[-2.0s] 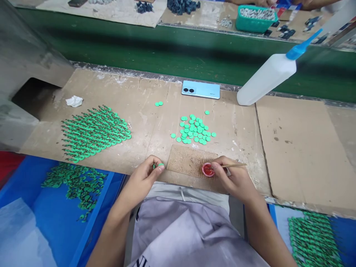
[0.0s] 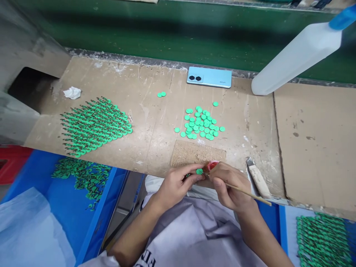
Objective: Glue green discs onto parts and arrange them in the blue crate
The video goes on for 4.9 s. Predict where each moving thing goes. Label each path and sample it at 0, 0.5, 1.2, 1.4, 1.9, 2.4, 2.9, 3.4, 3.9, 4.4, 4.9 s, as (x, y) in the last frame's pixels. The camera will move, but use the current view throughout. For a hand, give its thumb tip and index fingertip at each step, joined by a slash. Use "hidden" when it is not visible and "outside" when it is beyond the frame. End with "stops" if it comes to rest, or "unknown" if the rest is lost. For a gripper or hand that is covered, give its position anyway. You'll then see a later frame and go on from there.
thin wooden glue applicator stick: (238, 190) (231, 194) (267, 185) (252, 173) (244, 169) (241, 168) (260, 191) (239, 188) (222, 208) (278, 183) (251, 167)
small dark part with green disc base: (199, 172) (198, 173) (199, 172) (198, 171) (199, 171) (199, 171) (200, 173) (200, 173) (199, 174) (192, 175) (184, 174)
left hand: (201, 175)/(205, 167) (200, 175)/(205, 169) (200, 176)/(204, 169) (201, 176)/(204, 167) (201, 177)/(205, 168) (201, 177)/(205, 168) (201, 177)/(207, 167) (202, 177)/(207, 168) (201, 177)/(208, 171) (199, 177)/(196, 174) (188, 171)/(185, 169)
right hand: (214, 179)/(210, 184) (206, 183)/(203, 186) (234, 176)/(229, 179) (229, 168)/(223, 172) (222, 166)/(218, 169) (220, 165)/(216, 168) (228, 180)/(223, 183) (216, 181)/(211, 185) (204, 189)/(201, 194) (250, 170)/(241, 161) (195, 195)/(186, 190)

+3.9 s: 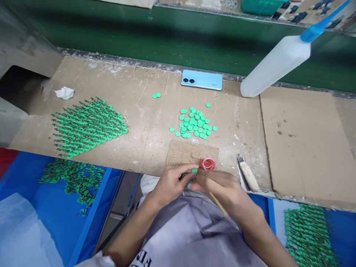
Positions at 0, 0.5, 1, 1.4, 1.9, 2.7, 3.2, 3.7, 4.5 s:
thin wooden glue applicator stick: (215, 200) (264, 174) (241, 162) stops
small dark part with green disc base: (194, 171) (187, 172) (180, 170) (180, 168) (196, 190) (198, 199) (200, 206) (199, 207) (200, 217)
left hand: (196, 174)/(202, 168) (194, 173)/(191, 171) (183, 167)/(180, 166) (181, 167)/(183, 161) (202, 195)/(204, 183) (203, 201)/(197, 199) (205, 214)/(198, 208) (205, 211)/(197, 208) (205, 220)/(186, 220)
right hand: (198, 184)/(196, 189) (240, 165)/(232, 157) (190, 190)/(181, 186) (186, 183)/(179, 180) (205, 192)/(198, 189) (204, 195)/(195, 196) (204, 198)/(191, 199) (200, 198)/(190, 196) (202, 211)/(200, 201)

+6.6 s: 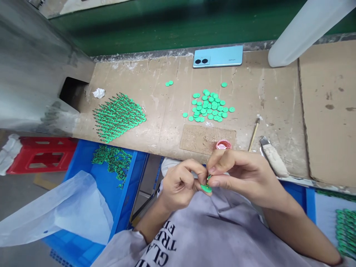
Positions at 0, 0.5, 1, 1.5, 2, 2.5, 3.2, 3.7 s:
small dark part with green disc base: (206, 188) (209, 188) (207, 186) (210, 185) (208, 182) stops
left hand: (209, 188)/(186, 192) (214, 192)/(191, 189) (211, 188)/(192, 191) (214, 189)/(194, 185) (210, 182)/(191, 184) (215, 187)/(195, 183) (213, 185)/(189, 186) (211, 181)/(187, 186)
right hand: (210, 184)/(220, 183) (210, 184)/(215, 180) (207, 181)/(211, 179) (209, 177)/(215, 174) (206, 173)/(211, 171) (207, 173)/(214, 169) (207, 172)/(215, 170) (209, 171)/(213, 169)

